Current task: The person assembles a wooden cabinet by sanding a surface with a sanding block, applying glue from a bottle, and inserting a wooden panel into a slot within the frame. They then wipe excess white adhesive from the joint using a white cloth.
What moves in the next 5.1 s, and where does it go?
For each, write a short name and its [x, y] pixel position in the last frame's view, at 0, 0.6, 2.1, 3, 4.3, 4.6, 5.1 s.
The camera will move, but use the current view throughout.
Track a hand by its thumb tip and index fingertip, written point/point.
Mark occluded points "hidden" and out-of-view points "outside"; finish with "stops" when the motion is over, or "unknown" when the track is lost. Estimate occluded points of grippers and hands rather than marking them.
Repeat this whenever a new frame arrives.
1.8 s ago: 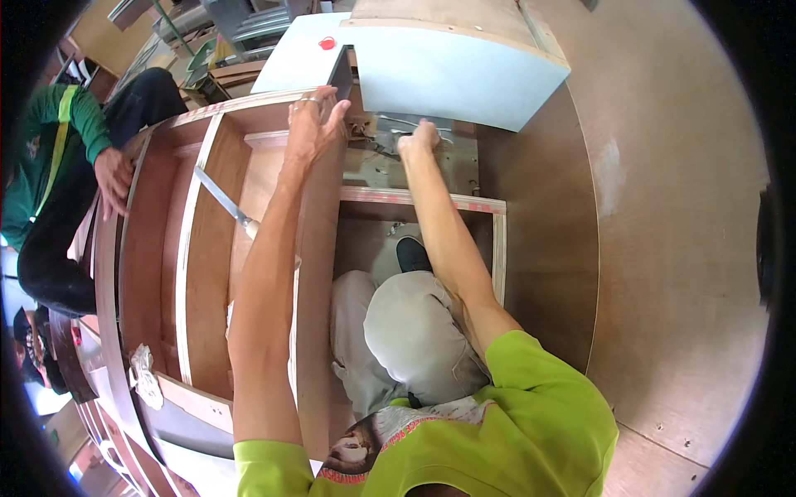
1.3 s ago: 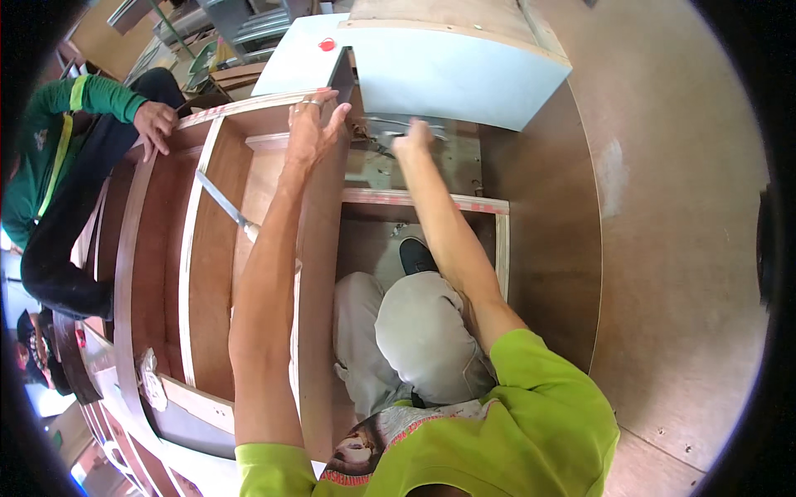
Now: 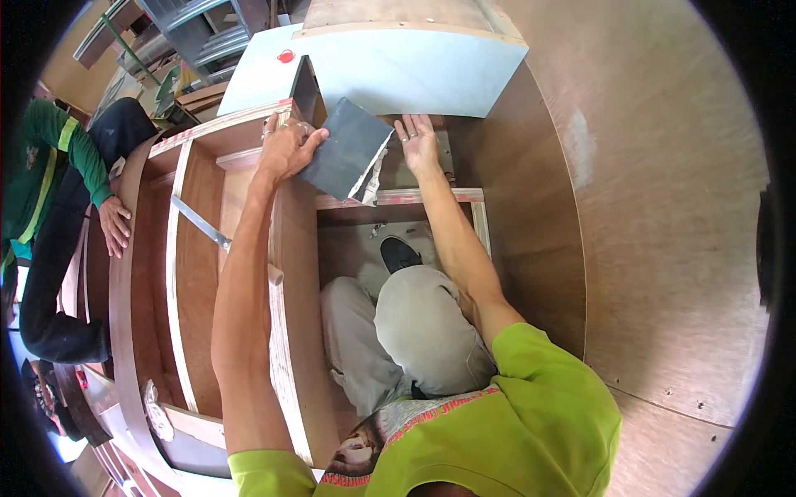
folded gray sandpaper sheet: [347, 150] [346, 150] [357, 155] [416, 132] [338, 136] [342, 129] [346, 131]
left hand: [324, 133]/[312, 139] [326, 132]/[309, 141] [332, 128]/[322, 132] [332, 127]/[320, 127] [301, 119]/[298, 116] [307, 111]/[307, 109] [303, 111]/[302, 108]
right hand: [418, 117]/[419, 106] [407, 114]/[414, 113] [405, 122]/[376, 120] [445, 122]/[441, 116] [360, 117]/[357, 106] stops

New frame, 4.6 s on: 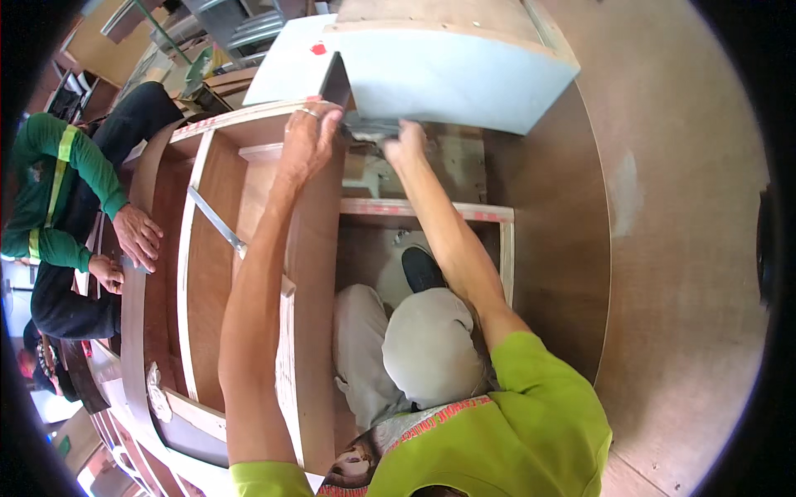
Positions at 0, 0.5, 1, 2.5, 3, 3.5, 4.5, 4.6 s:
folded gray sandpaper sheet: [372, 130] [376, 134] [395, 143] [462, 133] [469, 144] [427, 168] [175, 276] [171, 276]
left hand: [334, 112]/[335, 110] [330, 112]/[330, 109] [330, 115]/[330, 111] [337, 114]/[335, 106] [334, 120]/[330, 114] [339, 126]/[332, 126] [154, 314]/[161, 292] [146, 322]/[152, 302]
right hand: [395, 115]/[397, 106] [395, 119]/[392, 110] [427, 129]/[421, 121] [492, 124]/[494, 116] [494, 129]/[496, 123] [457, 167]/[442, 162] [515, 128]/[508, 125] [515, 125]/[508, 121]

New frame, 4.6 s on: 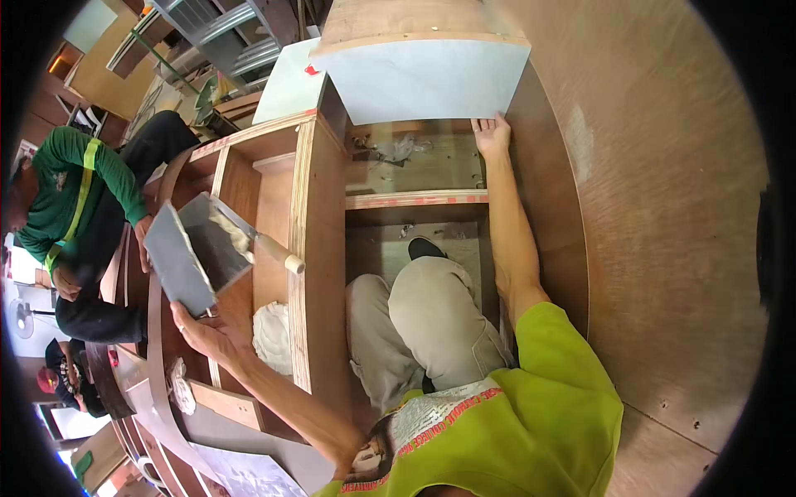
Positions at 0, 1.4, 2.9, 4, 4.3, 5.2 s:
folded gray sandpaper sheet: [199, 252] [254, 313] [251, 290] stops
left hand: [175, 299]/[180, 286] [227, 295]/[225, 291] [330, 76]/[328, 81] stops
right hand: [499, 115]/[494, 113] [470, 120]/[471, 119] [413, 162]/[415, 160] stops

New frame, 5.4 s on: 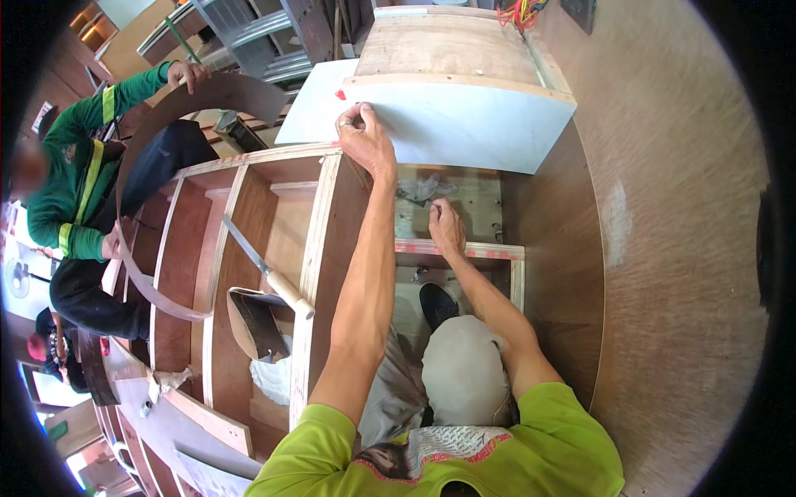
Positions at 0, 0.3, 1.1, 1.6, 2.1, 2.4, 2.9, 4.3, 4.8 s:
left hand: [365, 106]/[362, 111] [366, 105]/[360, 110] [374, 100]/[372, 100] [369, 93]/[372, 98] [369, 99]/[373, 102] [366, 95]/[370, 98] [367, 97]/[370, 102] [356, 91]/[361, 93] [356, 100]/[360, 104]

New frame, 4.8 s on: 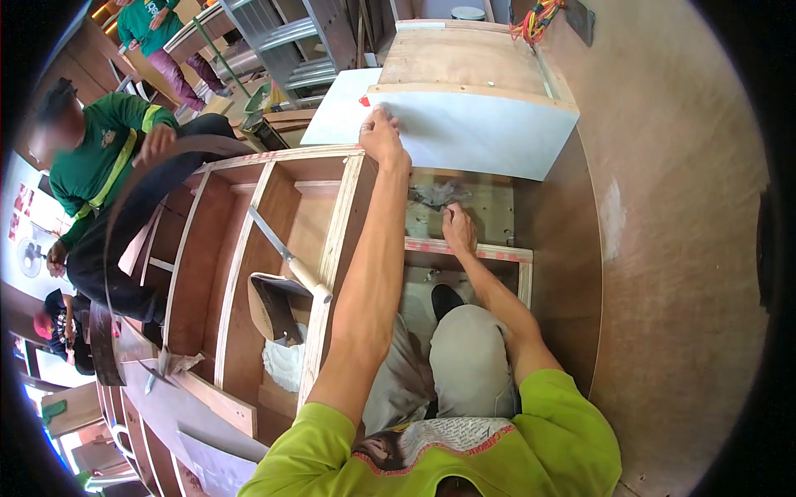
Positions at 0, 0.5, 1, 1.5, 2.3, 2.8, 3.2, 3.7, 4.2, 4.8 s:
clear plastic protective film: hidden hidden hidden hidden hidden hidden [413, 111] [412, 119] [428, 121] [446, 124]
left hand: [377, 106]/[381, 110] [375, 102]/[379, 103] [378, 101]/[374, 104] [392, 106]/[393, 104] [400, 104]/[394, 107] [401, 109]/[395, 109] [416, 122]/[410, 121] [411, 133]/[405, 129] [433, 117]/[421, 112] [434, 135]/[430, 133]
right hand: [448, 211]/[450, 209] [447, 211]/[449, 209] [447, 211]/[450, 210] [447, 211]/[449, 210] [448, 210]/[450, 210] [447, 210]/[449, 211] [453, 187]/[450, 191] [417, 111]/[419, 123] [415, 138]/[420, 130] [456, 108]/[457, 121]

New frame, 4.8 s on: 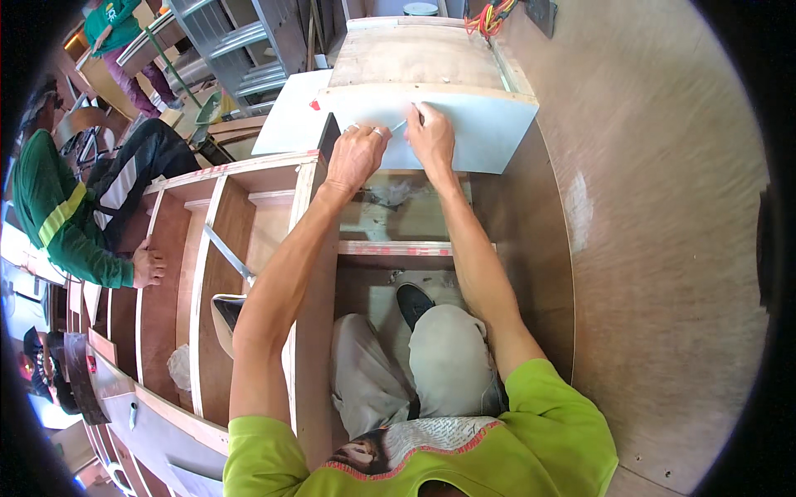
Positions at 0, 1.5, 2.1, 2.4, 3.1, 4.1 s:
clear plastic protective film: [398, 125] [390, 144] [394, 156] [409, 152] [408, 156] [439, 151]
left hand: [386, 137]/[381, 136] [389, 164]/[401, 169] [360, 151]/[371, 158] [374, 164]/[382, 170] [393, 165]/[403, 167] [444, 159]/[460, 167]
right hand: [407, 108]/[408, 121] [384, 144]/[379, 154] [398, 161]/[397, 173] [424, 168]/[408, 173] [403, 194]/[401, 199] [460, 184]/[458, 189]

